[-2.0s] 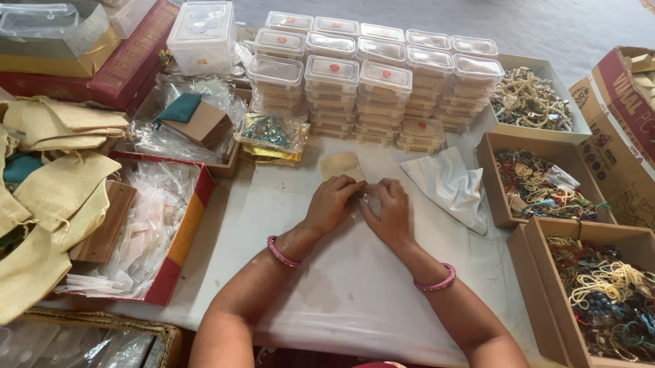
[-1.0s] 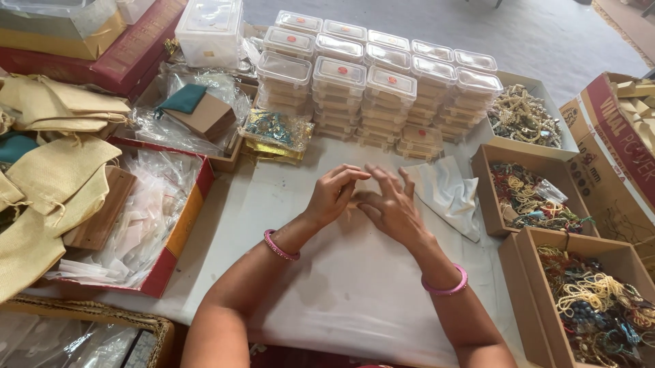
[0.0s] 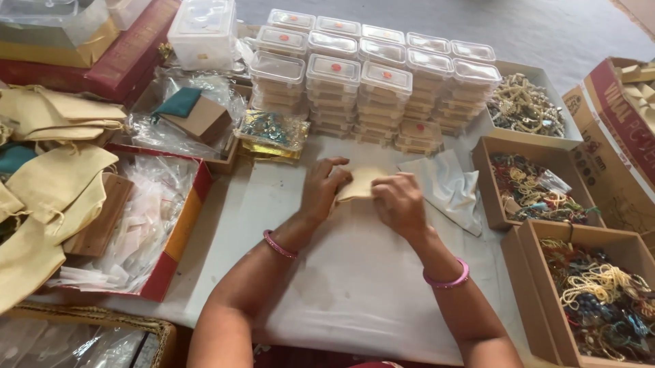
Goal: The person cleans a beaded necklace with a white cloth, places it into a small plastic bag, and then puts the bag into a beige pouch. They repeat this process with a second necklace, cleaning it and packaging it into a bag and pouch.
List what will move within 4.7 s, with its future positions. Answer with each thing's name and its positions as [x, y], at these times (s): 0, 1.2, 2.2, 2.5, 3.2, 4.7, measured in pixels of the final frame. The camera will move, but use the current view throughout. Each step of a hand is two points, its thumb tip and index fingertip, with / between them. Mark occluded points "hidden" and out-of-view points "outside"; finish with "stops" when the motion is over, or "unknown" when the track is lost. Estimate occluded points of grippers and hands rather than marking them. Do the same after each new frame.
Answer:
beige drawstring pouch: [360, 184] [361, 179] [365, 211] [364, 208] [360, 202] [329, 214]
left hand: [342, 184]/[348, 175] [344, 196]/[347, 189] [350, 209]/[351, 206] [347, 204]/[350, 199] [349, 185]/[350, 175] outside
right hand: [381, 187]/[382, 186] [360, 207]/[361, 199] [375, 203]/[371, 207] [369, 199]/[366, 196] [359, 203]/[358, 199] [381, 204]/[371, 187]

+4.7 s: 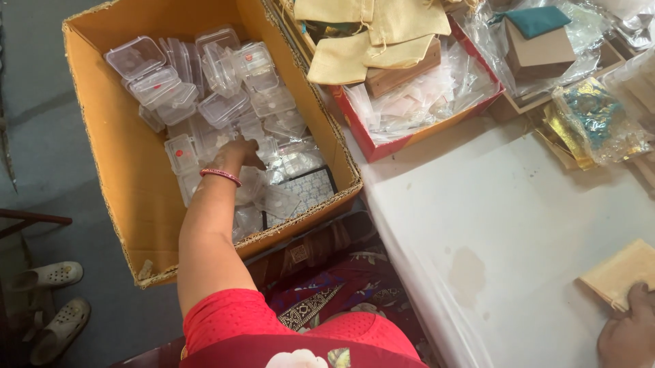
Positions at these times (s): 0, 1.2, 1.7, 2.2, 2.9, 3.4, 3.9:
beige drawstring pouch: [624, 274] [634, 275] [630, 269] [643, 290] outside outside outside
clear plastic lidded box: hidden hidden [244, 176] [556, 213] [621, 269] [621, 275] [622, 285]
left hand: [262, 169]/[254, 145] [226, 221]/[220, 194] [250, 146]/[245, 140] [544, 201]/[596, 181] [581, 275]/[646, 237] [610, 272]/[638, 225] [583, 275]/[653, 247]
right hand: [624, 311]/[640, 287] [643, 292]/outside [638, 285]/[629, 286] [645, 302]/[648, 298] outside outside outside

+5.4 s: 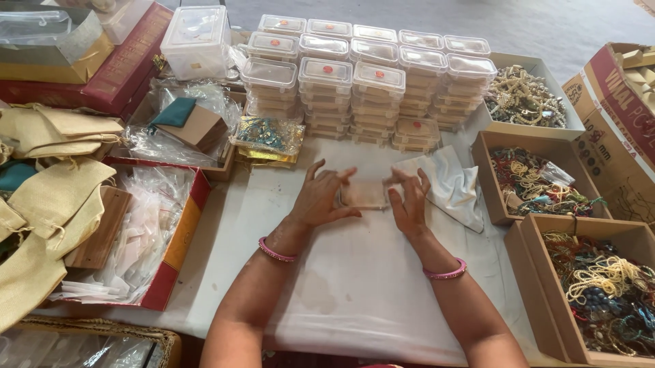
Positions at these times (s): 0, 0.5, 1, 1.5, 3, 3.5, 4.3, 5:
clear plastic lidded box: [365, 195] [354, 195] [396, 153] [416, 119] stops
tangled teal beaded strands: hidden hidden hidden hidden [586, 294] [654, 261] [636, 292] outside
left hand: [359, 216]/[354, 173] [354, 210]/[351, 186] [357, 206]/[355, 168] [355, 205]/[349, 190] [346, 206]/[345, 187] stops
right hand: [389, 189]/[391, 171] [359, 208]/[356, 190] [408, 164]/[407, 151] [423, 137]/[423, 125] [581, 296]/[594, 290] outside [648, 276]/outside outside

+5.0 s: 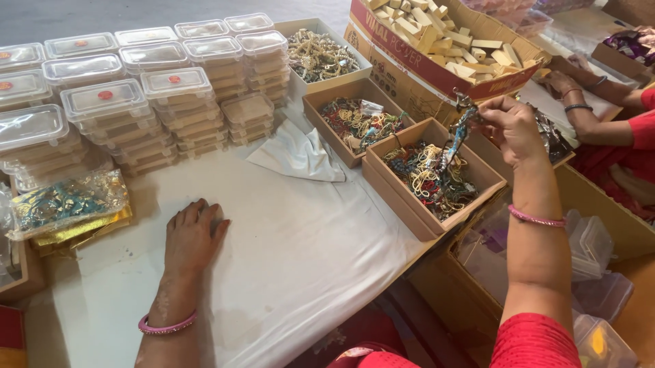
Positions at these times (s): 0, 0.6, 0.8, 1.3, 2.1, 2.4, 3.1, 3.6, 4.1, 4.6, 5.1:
white cloth: [297, 154] [297, 154] [297, 154] [297, 154] [297, 154] [297, 154] [286, 143] [240, 175] [288, 175] [222, 198] [270, 174]
dark blue beaded necklace: hidden hidden hidden hidden [466, 118] [428, 108] [240, 209] [259, 202] [288, 162] [265, 184] [240, 207]
tangled teal beaded strands: [460, 128] [472, 105] [416, 148] [414, 160] hidden hidden hidden hidden hidden hidden hidden
left hand: [226, 223]/[214, 206] [227, 223]/[215, 206] [227, 223]/[215, 206] [226, 222]/[215, 204] [227, 222]/[215, 205] [226, 221]/[216, 204] [231, 211]/[221, 198] [259, 217]/[256, 211] [282, 161]/[273, 157] [206, 221]/[201, 216] [210, 218]/[202, 221]
right hand: [483, 111]/[482, 111] [498, 81]/[504, 76] [446, 121]/[443, 116] [425, 165]/[424, 162] [495, 89]/[486, 79] [440, 77]/[432, 64] [299, 156]/[294, 145] [264, 180]/[254, 177] [288, 156]/[292, 148] [256, 199]/[242, 195] [284, 169]/[276, 165]

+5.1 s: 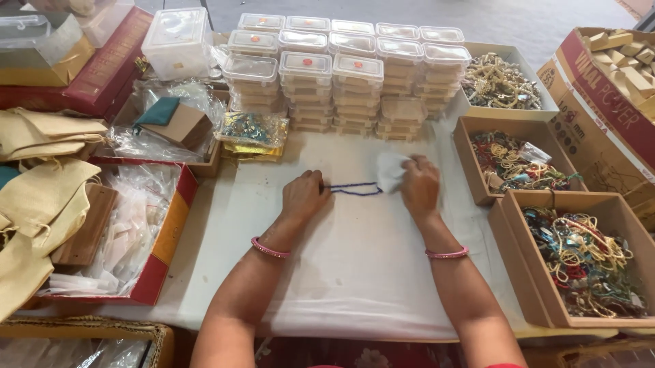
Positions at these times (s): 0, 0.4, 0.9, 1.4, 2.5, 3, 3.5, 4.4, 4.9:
white cloth: [392, 171] [360, 176] [429, 174] [427, 175] [349, 183] [389, 153] [404, 162] [388, 159] [379, 164]
dark blue beaded necklace: [353, 188] [345, 187] [349, 183] [350, 184] [373, 181] [359, 182] [356, 181] [348, 179] [343, 178]
right hand: [406, 172]/[401, 165] [379, 185]/[369, 178] [378, 192]/[372, 184] [374, 191]/[371, 187] [336, 206]/[332, 183] [396, 176]/[384, 158] [382, 182]/[394, 161] [377, 177]/[395, 156] [353, 194]/[362, 167]

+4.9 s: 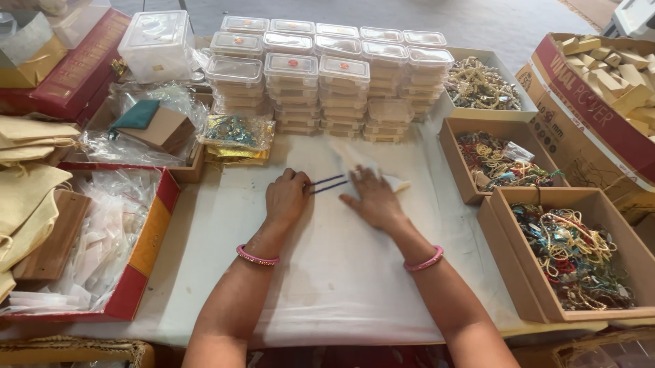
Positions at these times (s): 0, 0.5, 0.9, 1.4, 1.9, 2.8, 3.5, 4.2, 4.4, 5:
white cloth: [366, 169] [318, 174] [386, 164] [342, 171] [323, 169] [335, 177] [328, 181] [329, 176] [375, 162] [343, 176]
dark blue beaded necklace: [331, 183] [357, 176] [341, 182] [327, 187] [327, 198] hidden [376, 192] [370, 173] [352, 186] [330, 196]
left hand: [309, 188]/[307, 185] [308, 187]/[306, 184] [309, 189]/[302, 185] [316, 190]/[316, 191] [316, 194]/[310, 187] [322, 195]/[324, 190] [323, 197]/[323, 191] [336, 207]/[335, 200] [340, 204]/[334, 200] [327, 195]/[319, 185]
right hand: [341, 199]/[350, 172] [325, 215]/[328, 179] [357, 186]/[375, 166] [334, 205]/[338, 177] [337, 201]/[342, 172] [332, 211]/[330, 180] [339, 202]/[338, 190] [341, 202]/[339, 180] [362, 185]/[369, 168] [338, 206]/[337, 181]

